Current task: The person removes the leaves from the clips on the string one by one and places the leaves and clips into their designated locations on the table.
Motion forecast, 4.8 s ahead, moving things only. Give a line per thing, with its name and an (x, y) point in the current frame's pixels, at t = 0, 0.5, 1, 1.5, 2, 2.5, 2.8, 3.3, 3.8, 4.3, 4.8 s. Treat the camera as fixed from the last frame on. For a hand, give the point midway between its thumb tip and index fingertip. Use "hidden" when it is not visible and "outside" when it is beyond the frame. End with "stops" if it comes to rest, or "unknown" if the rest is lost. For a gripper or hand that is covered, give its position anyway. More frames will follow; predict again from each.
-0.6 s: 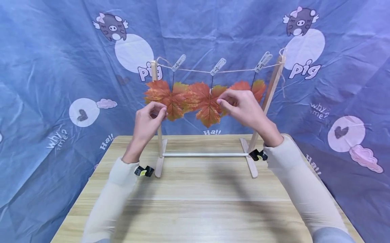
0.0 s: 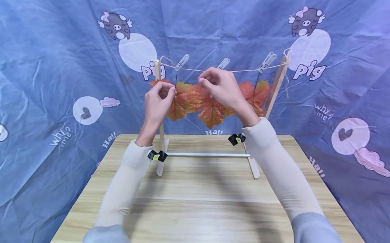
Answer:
orange maple leaf: (177, 103) (177, 103) (180, 101) (181, 103) (180, 101) (182, 104) (180, 105) (177, 108) (172, 111) (172, 118) (170, 126)
pale plastic clothespin: (182, 62) (182, 62) (181, 63) (181, 63) (181, 63) (184, 61) (190, 59) (200, 58) (210, 63) (226, 73) (240, 83)
left hand: (177, 87) (176, 73) (179, 71) (180, 72) (181, 71) (181, 71) (179, 73) (174, 76) (169, 81) (167, 87) (165, 96)
right hand: (202, 78) (196, 59) (188, 51) (186, 55) (188, 53) (193, 51) (198, 50) (206, 51) (218, 56) (235, 65) (249, 78)

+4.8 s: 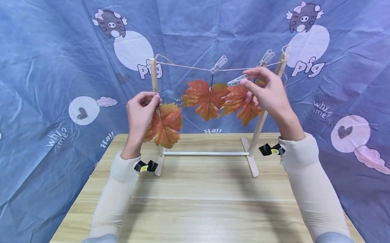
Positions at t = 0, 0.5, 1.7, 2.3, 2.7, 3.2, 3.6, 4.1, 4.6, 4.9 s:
orange maple leaf: (164, 125) (169, 132) (182, 145) (189, 157) (191, 167) (194, 174) (195, 177) (195, 179) stops
pale plastic clothespin: (237, 80) (248, 93) (274, 115) (275, 126) (274, 129) (269, 136) (265, 141) (264, 145) stops
left hand: (161, 95) (164, 104) (171, 122) (177, 137) (181, 146) (182, 155) (182, 162) (181, 166) stops
right hand: (246, 76) (257, 88) (280, 117) (279, 127) (276, 130) (272, 138) (270, 143) (270, 148) stops

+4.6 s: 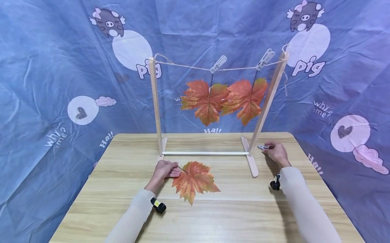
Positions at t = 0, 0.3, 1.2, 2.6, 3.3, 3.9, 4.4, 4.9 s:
left hand: (181, 167) (180, 168) (177, 155) (180, 127) (191, 111) (201, 93) (207, 77) (216, 74)
right hand: (270, 149) (270, 148) (276, 134) (273, 111) (253, 101) (238, 82) (235, 58) (224, 54)

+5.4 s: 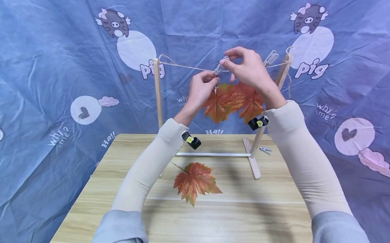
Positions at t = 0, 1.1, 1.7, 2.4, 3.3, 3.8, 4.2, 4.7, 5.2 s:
orange maple leaf: (218, 104) (215, 102) (212, 102) (203, 104) (194, 116) (194, 127) (193, 137) (193, 147) (194, 156)
pale plastic clothespin: (221, 65) (220, 63) (223, 59) (229, 59) (238, 73) (243, 89) (246, 100) (252, 112) (258, 122)
left hand: (223, 76) (222, 74) (219, 74) (208, 76) (196, 86) (192, 99) (190, 110) (189, 122) (188, 134)
right hand: (226, 56) (227, 55) (229, 50) (236, 52) (245, 71) (250, 86) (253, 100) (258, 111) (264, 122)

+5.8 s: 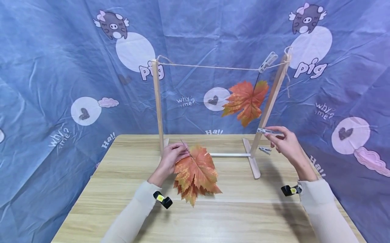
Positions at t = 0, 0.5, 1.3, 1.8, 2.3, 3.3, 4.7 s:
orange maple leaf: (196, 169) (199, 176) (200, 183) stops
pale plastic clothespin: (266, 132) (270, 138) (266, 147) (264, 154) stops
left hand: (190, 148) (193, 156) (194, 164) (193, 168) (193, 167) (189, 156) (207, 115)
right hand: (271, 132) (274, 139) (271, 149) (269, 156) (268, 157) (273, 148) (277, 106)

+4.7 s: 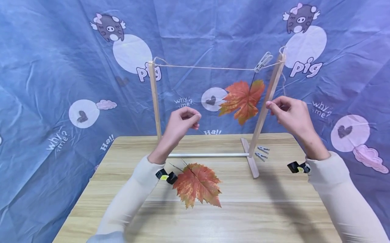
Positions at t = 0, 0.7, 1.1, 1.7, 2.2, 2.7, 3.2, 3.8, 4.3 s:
orange maple leaf: (243, 101) (243, 101) (243, 101) (243, 101) (243, 101) (252, 105) (248, 103) (249, 106) (246, 107)
left hand: (204, 116) (224, 90) (238, 83) (252, 76) (256, 73) (262, 75) (263, 74) (262, 71) (259, 71)
right hand: (273, 105) (273, 76) (278, 62) (277, 47) (271, 51) (270, 55) (271, 55) (273, 54) (275, 50)

